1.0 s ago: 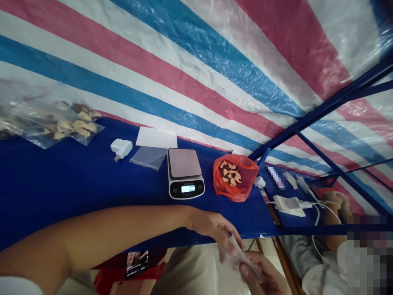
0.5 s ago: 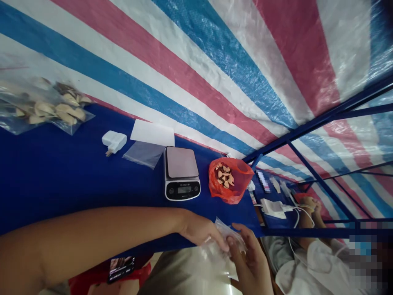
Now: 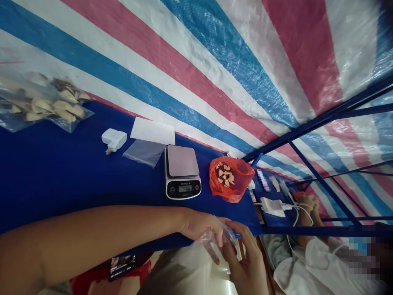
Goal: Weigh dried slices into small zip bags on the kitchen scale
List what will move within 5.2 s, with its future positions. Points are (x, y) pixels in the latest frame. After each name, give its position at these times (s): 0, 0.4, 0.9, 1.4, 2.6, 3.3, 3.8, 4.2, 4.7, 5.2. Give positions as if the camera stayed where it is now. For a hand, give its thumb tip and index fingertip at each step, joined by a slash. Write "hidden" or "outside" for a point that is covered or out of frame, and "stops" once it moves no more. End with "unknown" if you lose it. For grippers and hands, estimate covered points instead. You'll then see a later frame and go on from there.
small clear zip bag: (212, 246) (212, 247) (210, 250) (211, 248) (212, 245) (190, 264) (192, 260) (190, 261) (192, 257) (195, 251)
left hand: (220, 248)/(233, 244) (219, 258)/(226, 254) (217, 260)/(227, 247) unknown
right hand: (227, 238)/(226, 225) (223, 236)/(219, 234) (221, 234)/(219, 235) (224, 237)/(223, 240) (228, 250)/(224, 251) (214, 253)/(209, 252) (240, 196)/(235, 190) (220, 170)/(224, 166) (231, 165)/(229, 167) (224, 222)/(227, 230)

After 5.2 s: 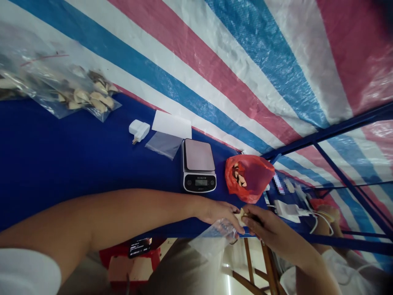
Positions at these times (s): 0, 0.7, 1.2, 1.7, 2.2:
small clear zip bag: (212, 242) (215, 235) (213, 237) (212, 238) (218, 234)
handful of dried slices: (241, 217) (207, 239) (205, 241) (205, 241) (209, 238)
handful of dried slices: hidden hidden hidden (249, 181) (240, 220)
right hand: (243, 219)/(245, 227) (248, 194)/(248, 200) (249, 163)/(245, 166) (246, 176)/(246, 178) (240, 215)/(236, 211)

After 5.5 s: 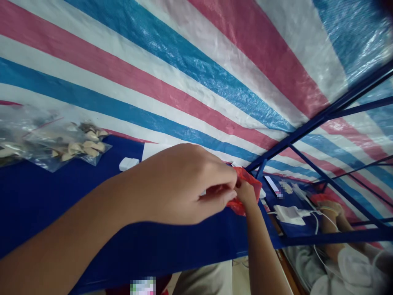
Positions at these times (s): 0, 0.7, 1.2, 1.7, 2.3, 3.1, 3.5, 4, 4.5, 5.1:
small clear zip bag: hidden (195, 181) (193, 179) (193, 179) (193, 179) (191, 180) (192, 179) (192, 179) (192, 179) (192, 160)
left hand: (229, 191)/(225, 201) (179, 165)/(176, 169) (178, 163)/(174, 170) (178, 163)/(175, 170) (178, 164)/(174, 171) (180, 165)/(177, 172) (177, 162)/(175, 169) (177, 162)/(174, 169) (176, 161)/(172, 167) (173, 161)/(172, 168)
right hand: (230, 181)/(233, 182) (215, 184)/(213, 184) (218, 176)/(217, 177) (217, 173)/(214, 180) (216, 172)/(210, 179) (204, 179)/(201, 186) (212, 173)/(211, 176) (216, 173)/(215, 176) (215, 173)/(215, 178) (201, 149)/(201, 138)

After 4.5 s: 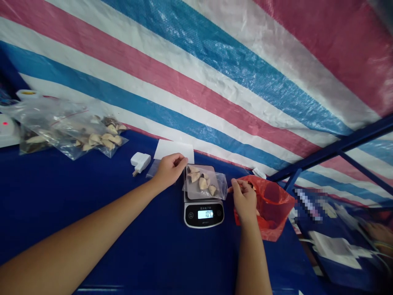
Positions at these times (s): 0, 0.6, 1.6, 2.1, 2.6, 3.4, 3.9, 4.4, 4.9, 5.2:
small clear zip bag: (204, 183) (205, 160) (57, 142) stops
small clear zip bag: (153, 170) (153, 170) (156, 173) (156, 167) (165, 195) (200, 224) (213, 222) (220, 226) (214, 214) (213, 216)
right hand: (233, 179)/(232, 184) (216, 148)/(217, 134) (154, 164)/(162, 165) (159, 170)/(157, 169) (160, 177)/(166, 180) (213, 210)/(211, 212) (215, 208)/(224, 200) (208, 213)/(215, 207) (211, 211)/(214, 209) (209, 212)/(212, 210)

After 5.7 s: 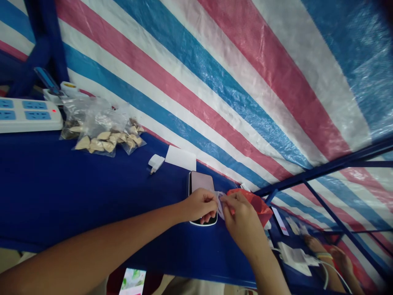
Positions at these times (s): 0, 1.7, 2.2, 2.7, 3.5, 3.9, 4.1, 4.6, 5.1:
small clear zip bag: (220, 206) (198, 243) (193, 265) (192, 261) (196, 224) (201, 213) (202, 214) (202, 214) (201, 209)
handful of dried slices: hidden (245, 207) (244, 202) (243, 199) (241, 187) (237, 184) (240, 185) (238, 187) (222, 207)
left hand: (216, 208)/(213, 213) (223, 229)/(229, 233) (222, 277)/(225, 272) (223, 258)/(223, 256) (214, 197)/(224, 212) (217, 202)/(223, 209) (217, 209)/(221, 210) (218, 212)/(219, 210) (215, 207)/(219, 204)
right hand: (227, 203)/(220, 204) (217, 275)/(215, 273) (234, 196)/(233, 192) (238, 195)/(238, 198) (226, 198)/(220, 188) (217, 198)/(210, 195) (218, 199)/(210, 197) (217, 199)/(209, 196) (208, 183)/(211, 191)

